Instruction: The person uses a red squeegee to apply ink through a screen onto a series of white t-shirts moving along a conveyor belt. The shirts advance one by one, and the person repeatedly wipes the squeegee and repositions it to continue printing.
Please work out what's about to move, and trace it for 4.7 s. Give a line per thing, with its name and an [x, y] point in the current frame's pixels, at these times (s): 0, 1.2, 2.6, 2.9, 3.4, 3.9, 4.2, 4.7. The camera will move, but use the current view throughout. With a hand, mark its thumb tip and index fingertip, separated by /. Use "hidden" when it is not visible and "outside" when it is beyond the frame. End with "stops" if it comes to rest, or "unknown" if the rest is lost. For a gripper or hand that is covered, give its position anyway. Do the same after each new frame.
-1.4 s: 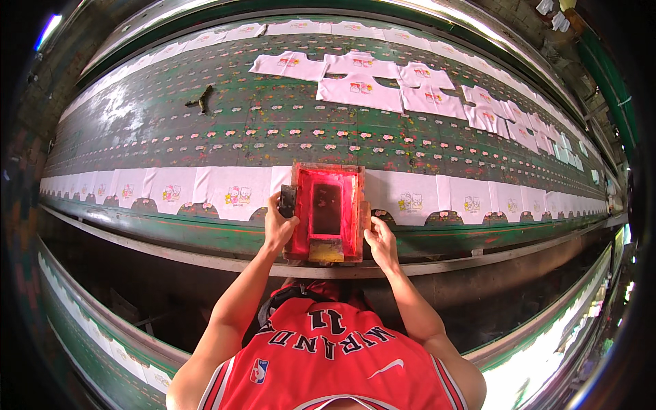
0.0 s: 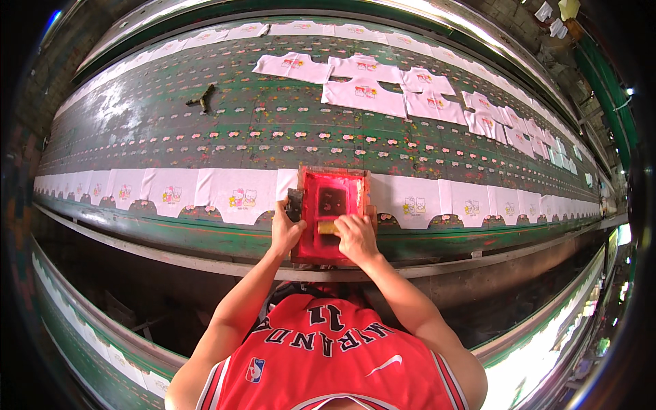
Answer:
wooden printing screen with red ink: [332, 215] [333, 217] [412, 219] stops
small wooden-handled squeegee: [333, 228] [332, 255] [410, 254] [410, 255] [408, 210] [407, 238] [417, 205] [413, 237]
left hand: [303, 221]/[286, 199] [303, 222]/[288, 199] [385, 224]/[369, 202] [387, 226]/[370, 204] [387, 226]/[369, 204] [384, 215]/[372, 205] stops
right hand: [340, 232]/[338, 224] [369, 235]/[380, 225] [441, 236]/[446, 226] [423, 266]/[428, 247] [419, 214]/[421, 211] [420, 233]/[417, 233] [428, 210]/[427, 207] [422, 236]/[422, 232]

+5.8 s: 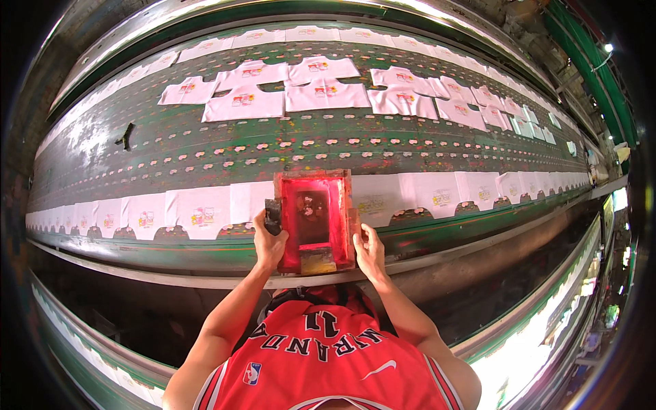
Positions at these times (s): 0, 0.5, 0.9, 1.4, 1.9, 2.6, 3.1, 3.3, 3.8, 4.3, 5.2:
wooden printing screen with red ink: [314, 221] [369, 217] stops
small wooden-handled squeegee: [317, 261] [372, 254] [372, 253] [374, 253] [376, 253] [376, 253] [376, 253] [376, 253] [377, 253] [374, 235] [368, 194]
left hand: [283, 231]/[265, 212] [342, 225]/[322, 205] stops
right hand: [355, 234]/[361, 225] [406, 226]/[409, 218] [405, 226]/[407, 217] [382, 261]/[386, 241] [361, 205]/[372, 166] [361, 208]/[373, 164] [370, 198]/[389, 167] [394, 209]/[413, 191] [394, 251]/[397, 232] [381, 240]/[381, 234] [372, 197]/[371, 192]

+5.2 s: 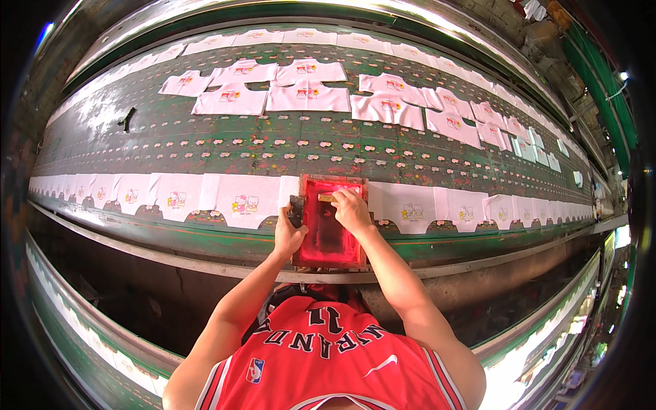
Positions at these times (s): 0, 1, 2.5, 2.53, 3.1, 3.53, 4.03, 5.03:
wooden printing screen with red ink: [332, 221] [331, 223] [407, 227] [407, 228] [411, 224] [404, 224] stops
small wooden-handled squeegee: [332, 199] [331, 260] [409, 260] [409, 260] [414, 255] [414, 255] [415, 255] [414, 226]
left hand: [304, 227]/[288, 206] [305, 228]/[289, 206] [384, 233]/[368, 212] stops
right hand: [335, 203]/[335, 197] [336, 268]/[336, 254] [435, 241]/[437, 230] [435, 241]/[437, 230] [438, 241]/[445, 228] [417, 262]/[417, 251] [418, 257]/[418, 250] [417, 231]/[416, 224]

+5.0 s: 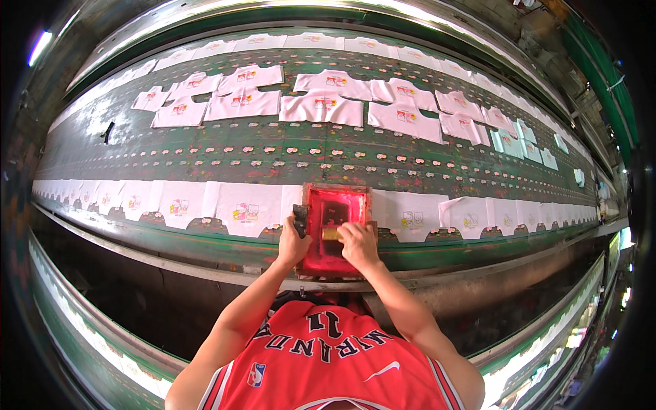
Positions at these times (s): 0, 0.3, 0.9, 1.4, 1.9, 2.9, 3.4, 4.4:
wooden printing screen with red ink: [335, 230] [336, 231] [337, 231] [335, 230] [393, 232] [409, 232] stops
small wooden-handled squeegee: [337, 234] [336, 268] [338, 269] [335, 267] [393, 268] [409, 266] stops
left hand: [308, 236]/[292, 215] [308, 236]/[293, 215] [309, 236]/[295, 212] [307, 235]/[292, 211] [366, 237]/[351, 214] [388, 237]/[371, 217] stops
right hand: [344, 239]/[341, 231] [343, 275]/[339, 264] [374, 246]/[381, 237] [373, 249]/[377, 237] [427, 252]/[429, 237] [439, 250]/[440, 236] [432, 232]/[445, 214] [424, 221]/[443, 198]

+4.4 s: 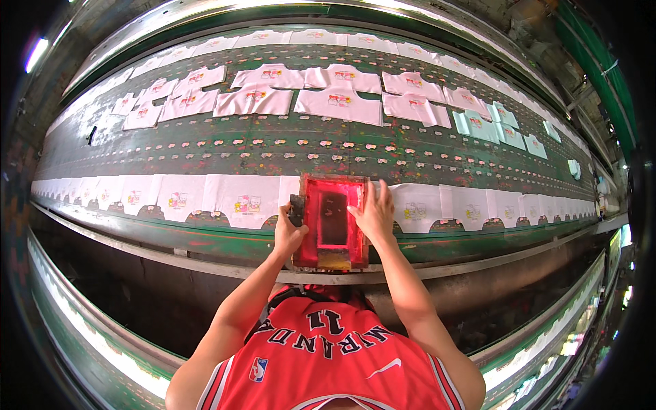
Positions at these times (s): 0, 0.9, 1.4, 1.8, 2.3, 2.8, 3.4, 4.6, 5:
wooden printing screen with red ink: [333, 221] [334, 221] [334, 221] [334, 221] [335, 222] [334, 221] [335, 223] [412, 223] [411, 223]
small wooden-handled squeegee: [333, 259] [333, 249] [334, 244] [337, 197] [338, 203] [333, 258] [336, 259] [414, 257] [412, 258]
left hand: [305, 227]/[288, 204] [305, 225]/[288, 203] [305, 226]/[288, 204] [306, 225]/[290, 204] [306, 225]/[289, 204] [305, 225]/[289, 203] [307, 226]/[291, 203] [389, 229]/[373, 207] [388, 228]/[371, 208]
right hand: [350, 210]/[372, 184] [338, 256]/[337, 246] [340, 247]/[336, 241] [341, 202]/[339, 195] [340, 209]/[339, 204] [338, 268]/[335, 257] [370, 234]/[376, 231] [441, 235]/[443, 229] [439, 236]/[442, 228]

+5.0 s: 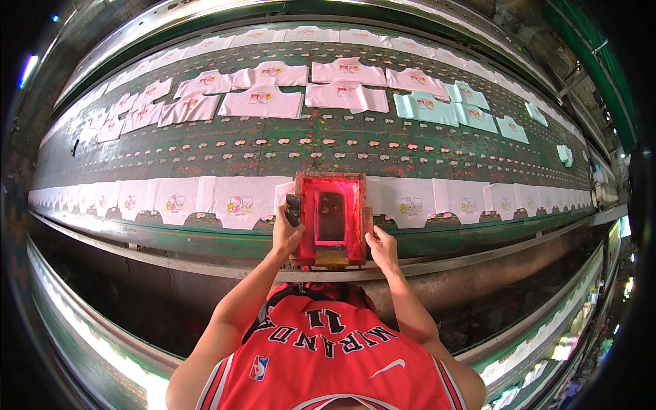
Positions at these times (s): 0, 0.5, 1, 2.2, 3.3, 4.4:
wooden printing screen with red ink: [330, 219] [330, 220] [329, 219] [330, 220] [330, 220] [406, 218]
small wooden-handled squeegee: [331, 256] [331, 256] [330, 254] [332, 192] [330, 255] [402, 253]
left hand: [301, 225]/[285, 204] [300, 226]/[283, 204] [299, 225]/[283, 204] [302, 225]/[285, 205] [302, 225]/[286, 203] [383, 225]/[367, 204]
right hand: [366, 233]/[373, 225] [366, 233]/[376, 223] [333, 262]/[333, 252] [336, 197]/[334, 189] [368, 233]/[374, 226] [438, 231]/[438, 225]

